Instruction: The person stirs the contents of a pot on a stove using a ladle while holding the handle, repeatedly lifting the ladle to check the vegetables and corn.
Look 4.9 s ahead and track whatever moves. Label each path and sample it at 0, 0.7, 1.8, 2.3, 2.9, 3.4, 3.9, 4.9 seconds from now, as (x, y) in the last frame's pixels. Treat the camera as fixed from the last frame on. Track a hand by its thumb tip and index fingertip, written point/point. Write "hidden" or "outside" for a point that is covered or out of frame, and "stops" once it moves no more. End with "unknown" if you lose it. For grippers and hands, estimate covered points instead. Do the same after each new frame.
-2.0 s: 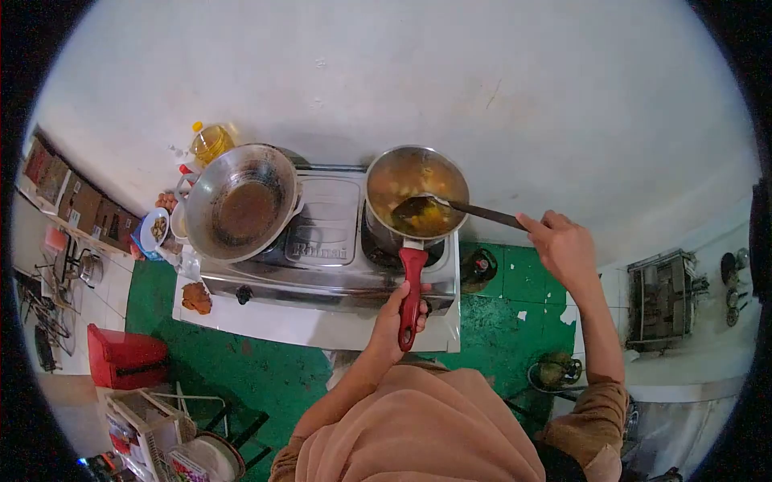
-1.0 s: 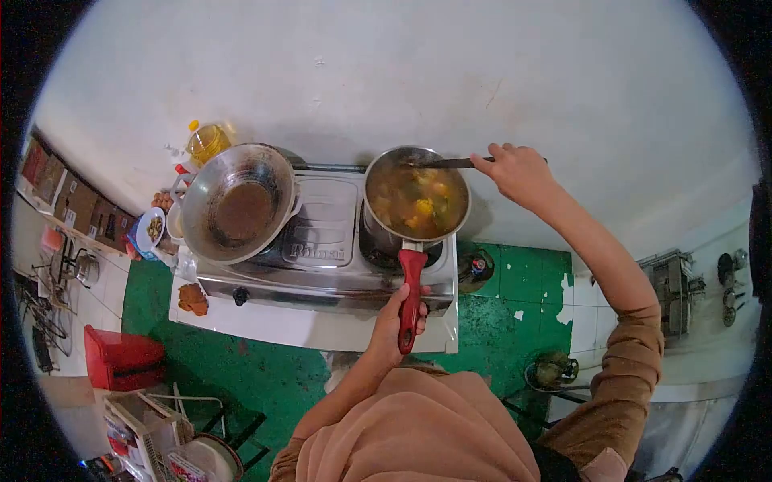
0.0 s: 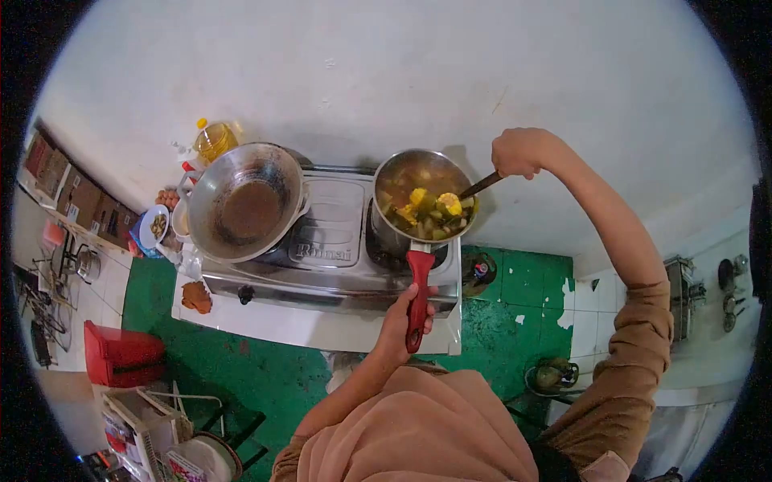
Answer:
metal ladle with dark wooden handle: (478, 187) (484, 198) (522, 219) (504, 205) (513, 191) (512, 196) (536, 159) (508, 210)
right hand: (513, 171)/(520, 173) (533, 222)/(523, 204) (545, 213)/(546, 216) (516, 180)/(516, 184) (512, 167)/(511, 163) (514, 173)/(514, 171) (559, 122)/(556, 129) (519, 212)/(518, 202)

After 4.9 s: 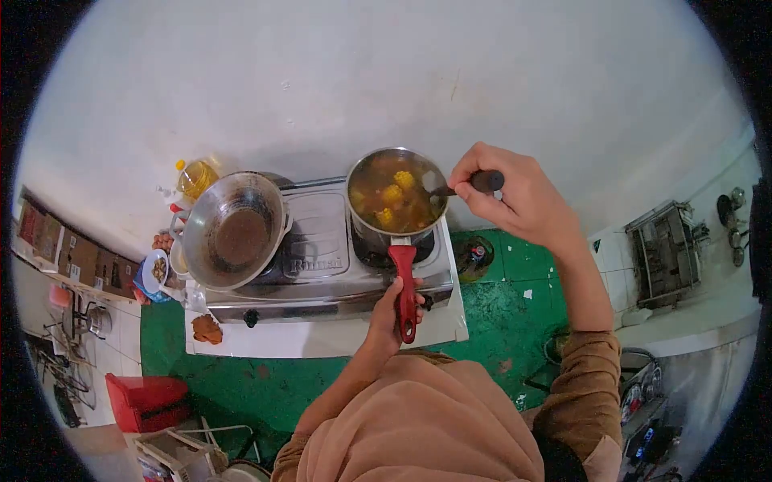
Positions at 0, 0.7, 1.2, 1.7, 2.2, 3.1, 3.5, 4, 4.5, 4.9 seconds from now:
metal ladle with dark wooden handle: (456, 188) (441, 182) (446, 204) (450, 173) (421, 167) (433, 149) (443, 168) (461, 188) (431, 210) (413, 218)
right hand: (466, 188)/(464, 179) (457, 180)/(460, 172) (458, 213)/(455, 201) (481, 162)/(484, 158) (431, 180)/(439, 166) (451, 120)/(458, 119) (469, 148)/(478, 142) (497, 204)/(522, 189) (439, 202)/(460, 190) (409, 214)/(422, 208)

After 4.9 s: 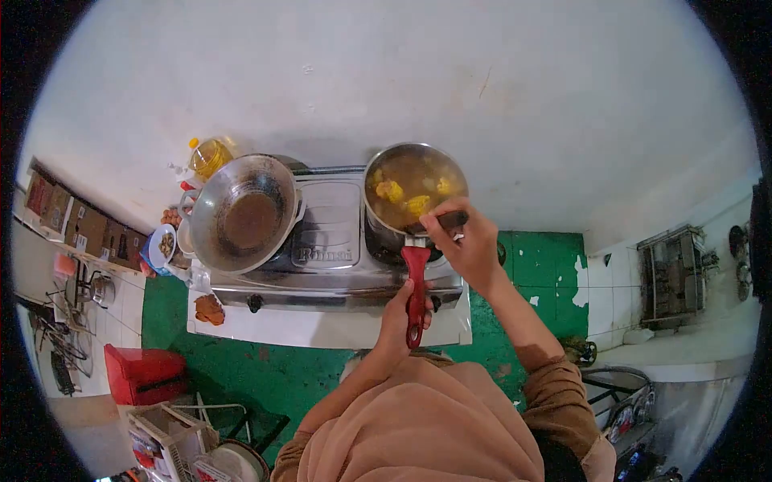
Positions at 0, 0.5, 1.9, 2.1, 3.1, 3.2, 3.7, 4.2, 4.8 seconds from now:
metal ladle with dark wooden handle: (432, 224) (441, 216) (434, 171) (433, 160) (466, 224) (474, 228) (492, 236) (476, 253) (487, 242)
left hand: (407, 280)/(430, 285) (407, 280)/(429, 286) (407, 280)/(429, 285) (407, 280)/(429, 284) (407, 280)/(429, 284) (406, 280)/(430, 284) (395, 289)/(422, 292) (400, 307)/(425, 303) (408, 304)/(430, 302)
right hand: (428, 219)/(442, 214) (446, 222)/(447, 207) (431, 176)/(438, 165) (429, 152)/(442, 148) (496, 291)/(513, 284) (508, 296)/(525, 289) (535, 306)/(551, 294) (537, 304)/(548, 292) (535, 297)/(547, 284)

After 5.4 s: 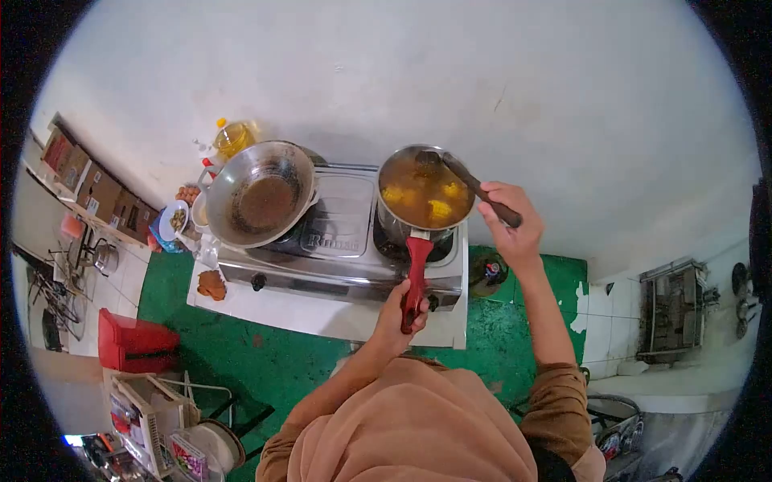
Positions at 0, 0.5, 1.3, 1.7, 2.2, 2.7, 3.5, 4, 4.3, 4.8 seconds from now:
metal ladle with dark wooden handle: (468, 180) (435, 157) (468, 162) (485, 168) (453, 199) (481, 208) (459, 227) (480, 188) (464, 159) (420, 170)
left hand: (406, 281)/(428, 283) (408, 279)/(427, 285) (407, 280)/(427, 283) (408, 279)/(427, 285) (408, 280)/(427, 284) (407, 280)/(428, 284) (408, 279)/(428, 284) (407, 280)/(426, 285) (422, 280)/(429, 282) (424, 280)/(425, 285)
right hand: (482, 204)/(493, 195) (422, 163)/(433, 154) (468, 135)/(479, 128) (506, 144)/(517, 138) (469, 228)/(477, 214) (521, 237)/(536, 213) (465, 241)/(472, 230) (526, 174)/(533, 174) (485, 173)/(498, 162) (411, 184)/(417, 164)

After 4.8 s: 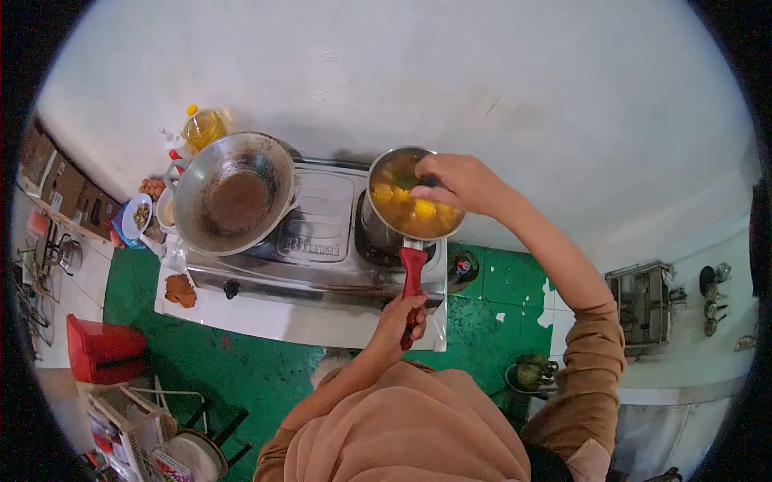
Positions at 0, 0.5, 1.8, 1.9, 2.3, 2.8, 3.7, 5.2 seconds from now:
metal ladle with dark wooden handle: (428, 182) (447, 154) (489, 185) (481, 193) (473, 193) (448, 221) (484, 200) (507, 197)
right hand: (417, 197)/(424, 174) (429, 133)/(448, 142) (511, 167)/(510, 179) (498, 184)/(502, 189) (486, 239)/(496, 231) (440, 216)/(447, 207) (508, 167)/(505, 183) (573, 181)/(562, 191)

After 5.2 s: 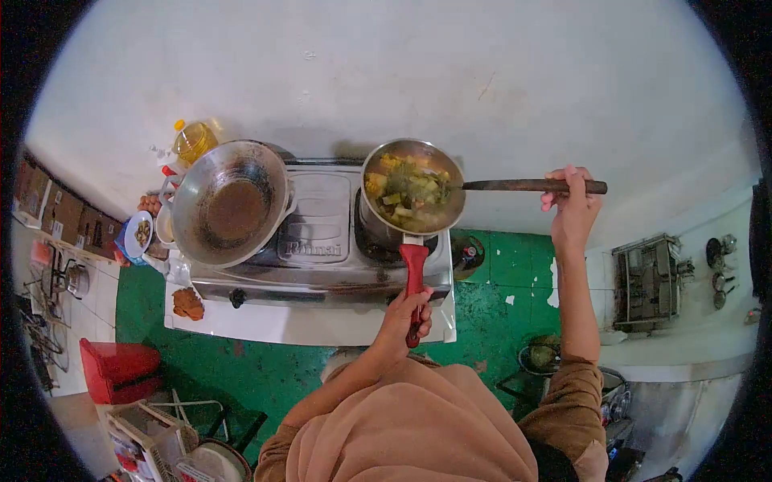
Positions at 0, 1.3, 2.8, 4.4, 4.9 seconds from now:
metal ladle with dark wooden handle: (504, 186) (442, 234) (451, 243) (473, 234) (459, 243)
right hand: (572, 165)/(561, 176) (481, 289)/(467, 281) (479, 306)/(471, 299) (505, 285)/(508, 278) (492, 298)/(483, 289)

